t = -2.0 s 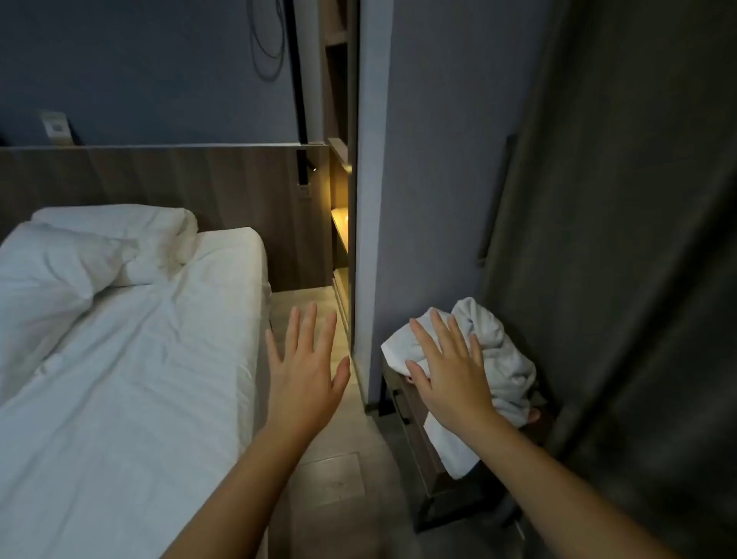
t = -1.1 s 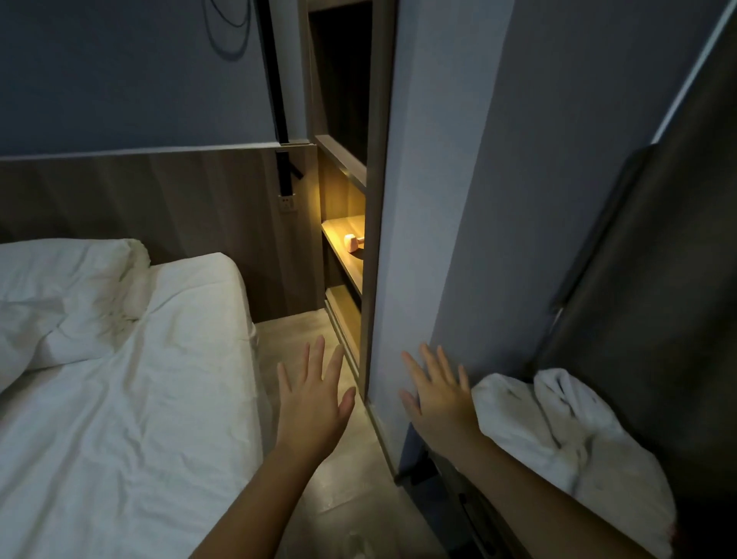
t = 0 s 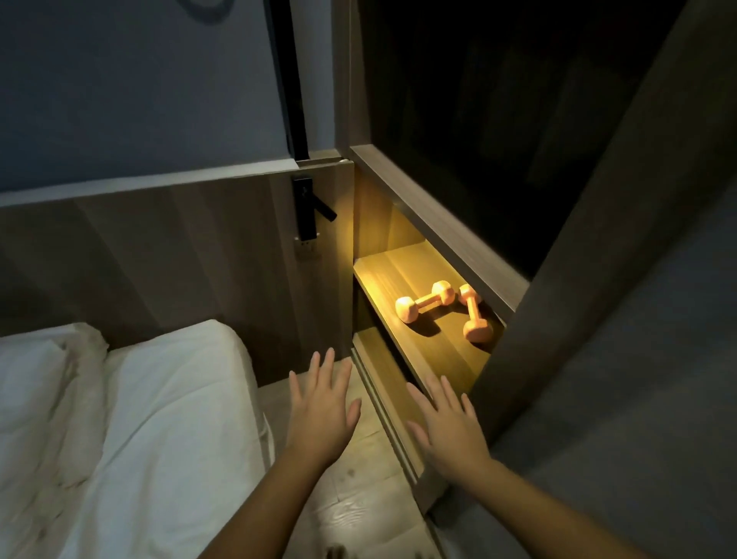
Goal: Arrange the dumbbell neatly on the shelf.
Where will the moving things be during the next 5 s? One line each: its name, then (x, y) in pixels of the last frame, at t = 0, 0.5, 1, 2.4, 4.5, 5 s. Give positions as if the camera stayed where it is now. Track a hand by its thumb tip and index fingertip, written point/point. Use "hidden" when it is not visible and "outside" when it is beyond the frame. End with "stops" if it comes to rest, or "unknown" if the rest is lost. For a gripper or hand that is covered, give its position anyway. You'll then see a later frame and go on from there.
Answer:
pink dumbbell: (425, 301) (425, 301) (425, 301) (421, 297) (404, 252) (405, 245)
pink dumbbell: (473, 312) (473, 312) (473, 312) (470, 309) (422, 271) (424, 272)
left hand: (360, 394)/(348, 357) (360, 326)/(361, 301) (364, 303)/(374, 285) (407, 320)/(420, 303) (390, 270)/(399, 251) (390, 255)/(398, 239)
right hand: (406, 418)/(409, 378) (395, 349)/(403, 324) (395, 321)/(408, 308) (469, 339)/(478, 319) (406, 276)/(414, 269) (407, 284)/(418, 268)

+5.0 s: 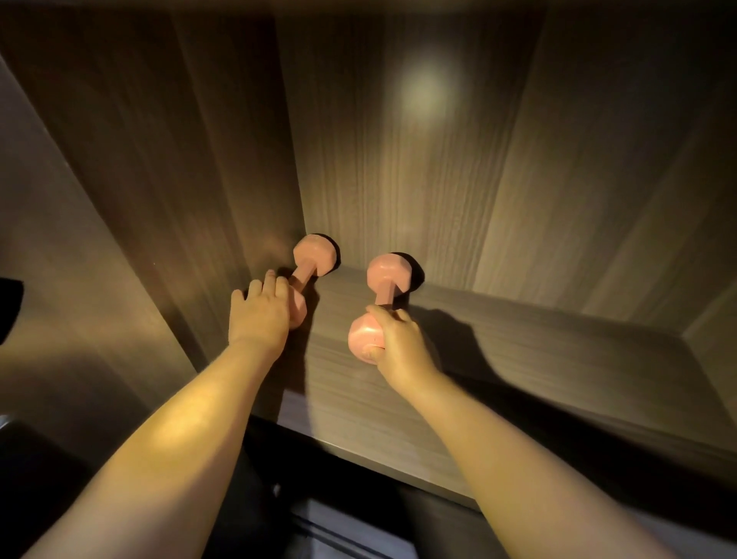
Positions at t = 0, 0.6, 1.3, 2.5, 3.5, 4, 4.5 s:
pink dumbbell: (382, 302) (384, 301) (368, 291) (344, 278) (342, 279) (336, 284) (336, 284)
left hand: (284, 314)/(279, 272) (300, 314)/(287, 271) (379, 329)/(356, 299) (343, 314)/(292, 273) (323, 321)/(266, 295) (323, 413)/(290, 343) (324, 468)/(301, 400)
right hand: (377, 349)/(371, 303) (380, 349)/(376, 304) (417, 356)/(426, 325) (418, 358)/(426, 326) (334, 289)/(341, 288) (413, 396)/(419, 343) (427, 458)/(429, 393)

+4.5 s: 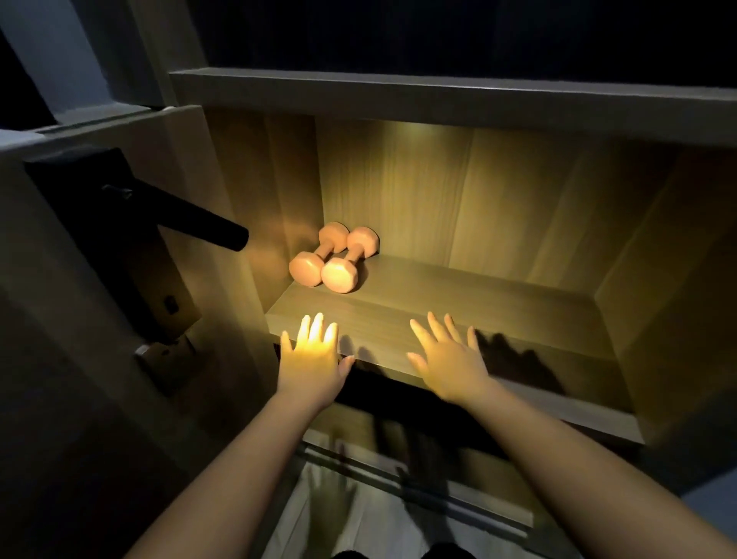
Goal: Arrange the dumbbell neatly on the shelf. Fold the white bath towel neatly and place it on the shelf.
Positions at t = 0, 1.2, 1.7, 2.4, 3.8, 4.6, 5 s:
left hand: (351, 351)/(335, 318) (628, 374)/(594, 334) outside outside outside outside outside
right hand: (410, 350)/(412, 318) (677, 396)/(672, 358) outside outside outside outside unknown

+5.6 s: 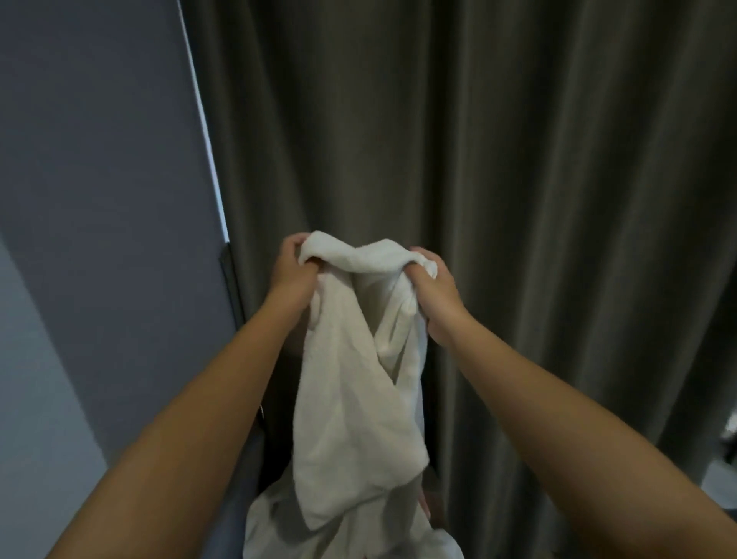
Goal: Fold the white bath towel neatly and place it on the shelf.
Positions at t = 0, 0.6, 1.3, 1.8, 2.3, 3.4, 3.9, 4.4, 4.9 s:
white bath towel: (359, 398) (321, 428) (296, 408) (287, 383) (201, 359) outside outside outside outside
left hand: (315, 250)/(310, 234) (323, 295)/(318, 295) (238, 248)/(227, 253) (224, 233)/(213, 241) (50, 139)/(38, 150) outside outside outside outside
right hand: (406, 255)/(409, 247) (331, 296)/(324, 290) (359, 343)/(356, 352) (341, 199)/(328, 208) (225, 61)/(202, 72) outside outside outside outside

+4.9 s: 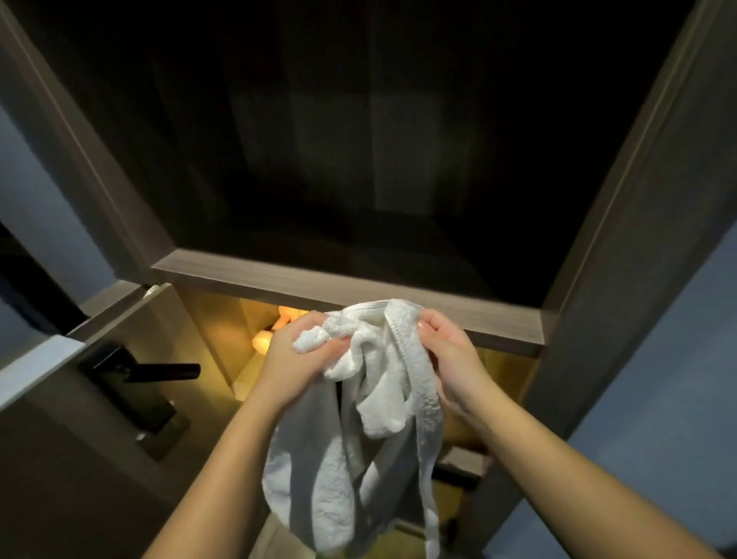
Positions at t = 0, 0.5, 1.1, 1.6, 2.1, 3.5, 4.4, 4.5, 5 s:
white bath towel: (355, 421) outside outside (312, 492) outside outside outside outside outside
left hand: (347, 345)/(344, 332) (301, 497)/(298, 492) (257, 540)/(256, 540) (321, 402)/(318, 399) (243, 498)/(240, 493) outside outside outside/(279, 557) (281, 537)/outside
right hand: (410, 324)/(396, 324) (402, 471)/(389, 475) (359, 528)/(343, 522) (366, 404)/(359, 393) (318, 492)/(299, 480) outside outside outside outside

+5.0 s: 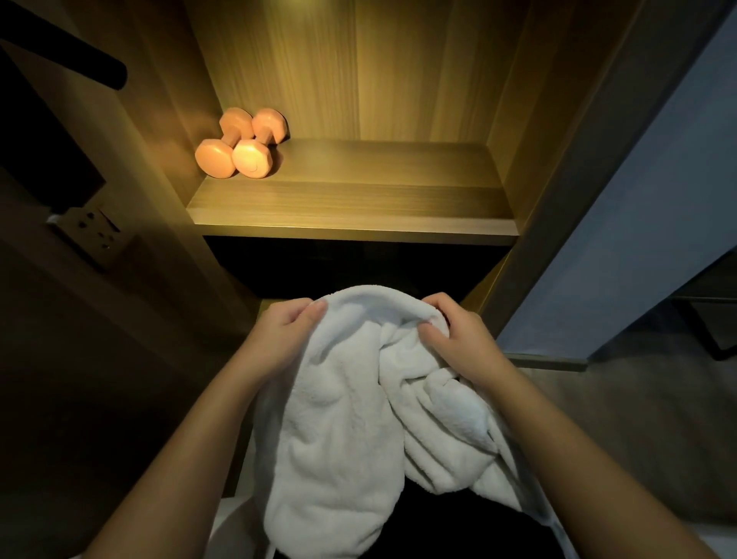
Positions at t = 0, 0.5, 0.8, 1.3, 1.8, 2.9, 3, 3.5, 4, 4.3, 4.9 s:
white bath towel: (380, 409) (393, 429) (393, 438) (390, 434) (393, 431) (397, 422) (397, 418) (382, 385) (380, 370) (391, 373) (415, 378)
left hand: (324, 301)/(315, 333) (362, 352)/(350, 366) (378, 387)/(369, 329) (370, 358)/(374, 336) (376, 356)/(368, 337) (378, 327)/(391, 307) (380, 325)/(383, 310) (269, 282)/(267, 298) (238, 215)/(248, 219) (251, 218)/(253, 221) (370, 253)/(380, 251)
right hand: (420, 321)/(414, 314) (413, 336)/(433, 364) (401, 380)/(396, 322) (420, 364)/(427, 362) (406, 366)/(405, 330) (415, 309)/(394, 304) (420, 308)/(401, 301) (446, 281)/(435, 269) (423, 284)/(421, 287) (439, 295)/(441, 310) (415, 283)/(419, 283)

